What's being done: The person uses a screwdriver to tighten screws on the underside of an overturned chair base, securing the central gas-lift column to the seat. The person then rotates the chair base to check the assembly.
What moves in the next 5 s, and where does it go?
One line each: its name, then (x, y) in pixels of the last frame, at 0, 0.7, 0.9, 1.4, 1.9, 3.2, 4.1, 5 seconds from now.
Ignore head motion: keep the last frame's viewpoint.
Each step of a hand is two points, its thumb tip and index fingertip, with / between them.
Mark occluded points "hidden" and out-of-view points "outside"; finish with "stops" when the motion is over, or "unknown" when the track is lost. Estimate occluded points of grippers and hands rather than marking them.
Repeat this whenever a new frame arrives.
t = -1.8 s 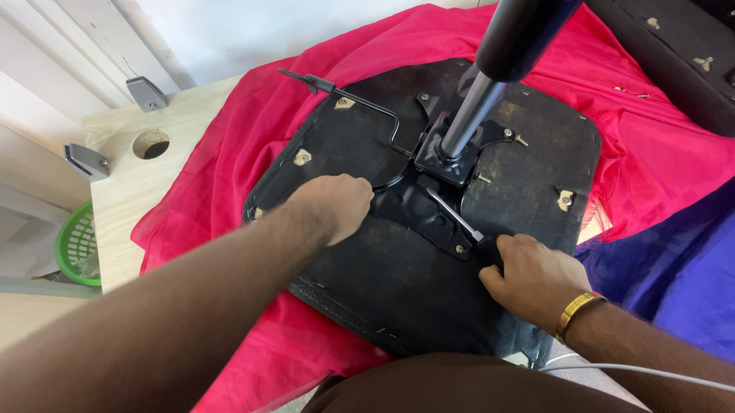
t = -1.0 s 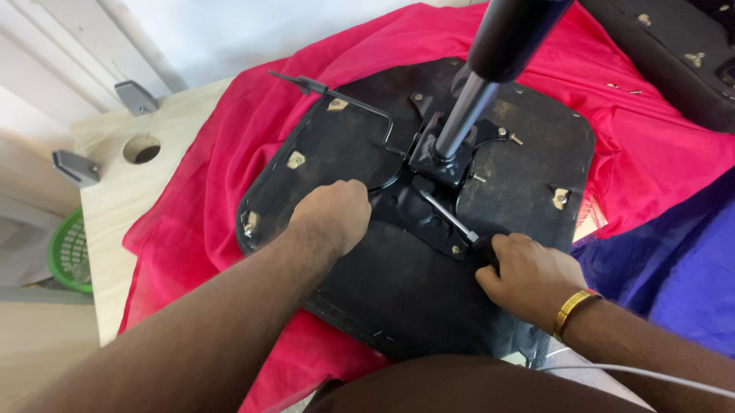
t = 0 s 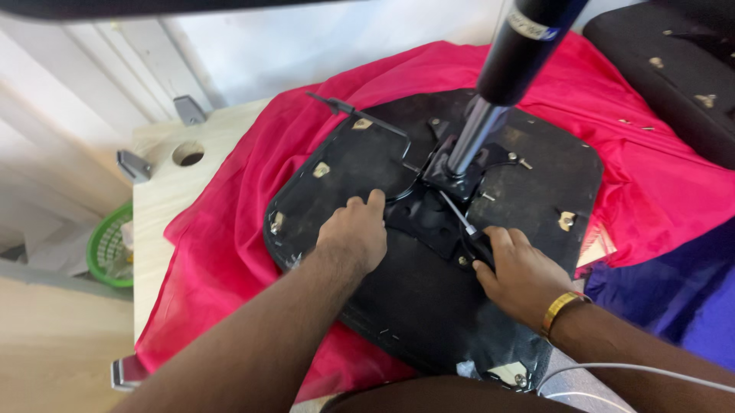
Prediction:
black office chair seat with gas-lift column: (436, 212) (436, 212) (436, 212) (436, 212) (436, 212) (449, 198) (428, 196) (387, 192)
black-handled screwdriver: (473, 234) (480, 228) (480, 228) (480, 228) (480, 228) (543, 277) (491, 247) (444, 240)
small silver screw: (525, 163) (525, 163) (525, 163) (525, 163) (525, 163) (539, 157) (512, 179) (463, 189)
left hand: (380, 227)/(372, 203) (406, 165)/(397, 216) (401, 161)/(395, 215) (399, 225)/(381, 237) (382, 246)/(375, 208) (426, 308)/(358, 318) (376, 323)/(355, 356) (335, 335)/(305, 382)
right hand: (478, 263)/(491, 234) (509, 168)/(506, 233) (513, 161)/(511, 230) (471, 258)/(477, 206) (555, 287)/(608, 275) (584, 225)/(571, 241) (520, 277)/(519, 289) (537, 202)/(531, 208)

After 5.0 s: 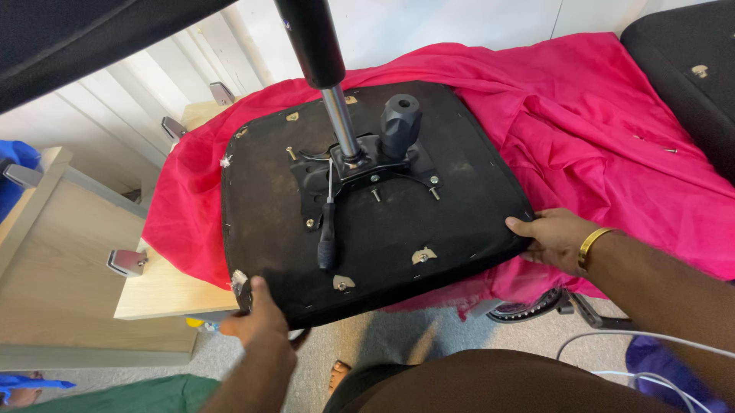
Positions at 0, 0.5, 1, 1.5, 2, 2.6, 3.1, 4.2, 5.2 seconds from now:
black office chair seat with gas-lift column: (362, 184) (360, 185) (361, 190) (353, 191) (339, 195) (329, 197) (318, 203) (331, 194) (324, 183)
black-handled screwdriver: (328, 211) (321, 210) (318, 212) (307, 206) (288, 210) (272, 202) (258, 197) (269, 173) (261, 150)
small silver screw: (434, 194) (432, 208) (431, 215) (415, 222) (393, 235) (366, 244) (343, 252) (334, 242) (307, 235)
left hand: (262, 275)/(239, 307) (258, 273)/(234, 294) (275, 280)/(258, 306) (267, 265)/(258, 282) (344, 279)/(325, 306) (311, 282)/(283, 285) (281, 286)/(267, 288) (324, 289)/(274, 292) (286, 274)/(251, 263)
right hand: (511, 221)/(510, 227) (500, 249)/(498, 255) (496, 236)/(497, 246) (475, 254)/(486, 263) (446, 277)/(467, 287) (424, 297)/(433, 308) (464, 233)/(478, 247) (461, 213)/(474, 149) (451, 242)/(486, 189)

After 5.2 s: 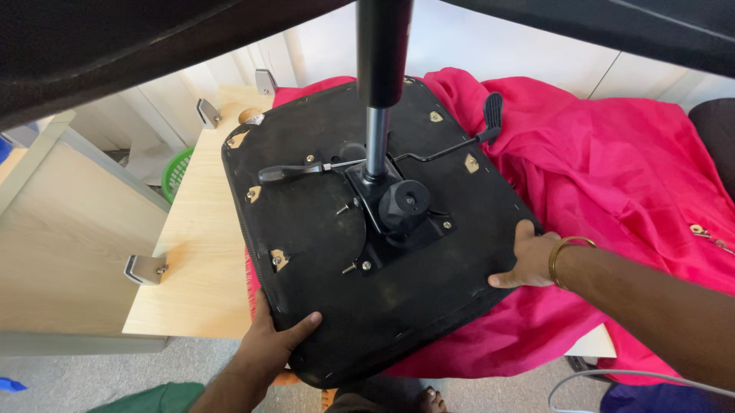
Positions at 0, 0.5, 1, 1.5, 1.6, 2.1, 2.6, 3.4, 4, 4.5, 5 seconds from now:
small silver screw: (349, 268) (344, 268) (342, 270) (342, 266) (343, 266) (340, 273) (341, 269) (333, 201) stops
left hand: (321, 310)/(274, 284) (317, 313)/(256, 296) (298, 290)/(258, 293) (287, 284)/(248, 299) (287, 284)/(249, 299) (285, 281)/(253, 299) (297, 284)/(252, 289) (330, 287)/(289, 240) (364, 306)/(331, 248) (353, 295)/(339, 248) (348, 284)/(345, 266)
right hand: (490, 284)/(531, 232) (499, 292)/(534, 229) (497, 299)/(526, 210) (491, 286)/(523, 204) (486, 259)/(523, 206) (494, 265)/(529, 229) (494, 253)/(529, 217) (496, 270)/(492, 243) (441, 294)/(451, 242) stops

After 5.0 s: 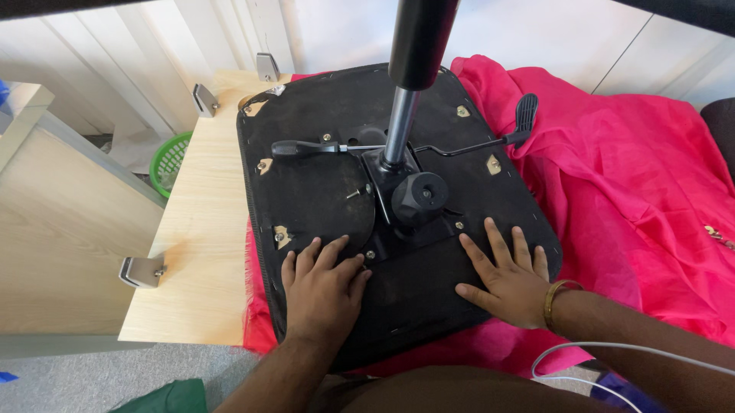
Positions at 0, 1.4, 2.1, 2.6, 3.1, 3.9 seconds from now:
left hand: (364, 275)/(360, 257) (360, 191)/(361, 180) (339, 273)/(329, 275) (339, 271)/(330, 272) (348, 258)/(332, 282) (419, 202)/(414, 259)
right hand: (458, 289)/(463, 239) (463, 289)/(487, 269) (479, 281)/(507, 284) (478, 280)/(494, 277) (480, 256)/(493, 274) (494, 197)/(516, 255)

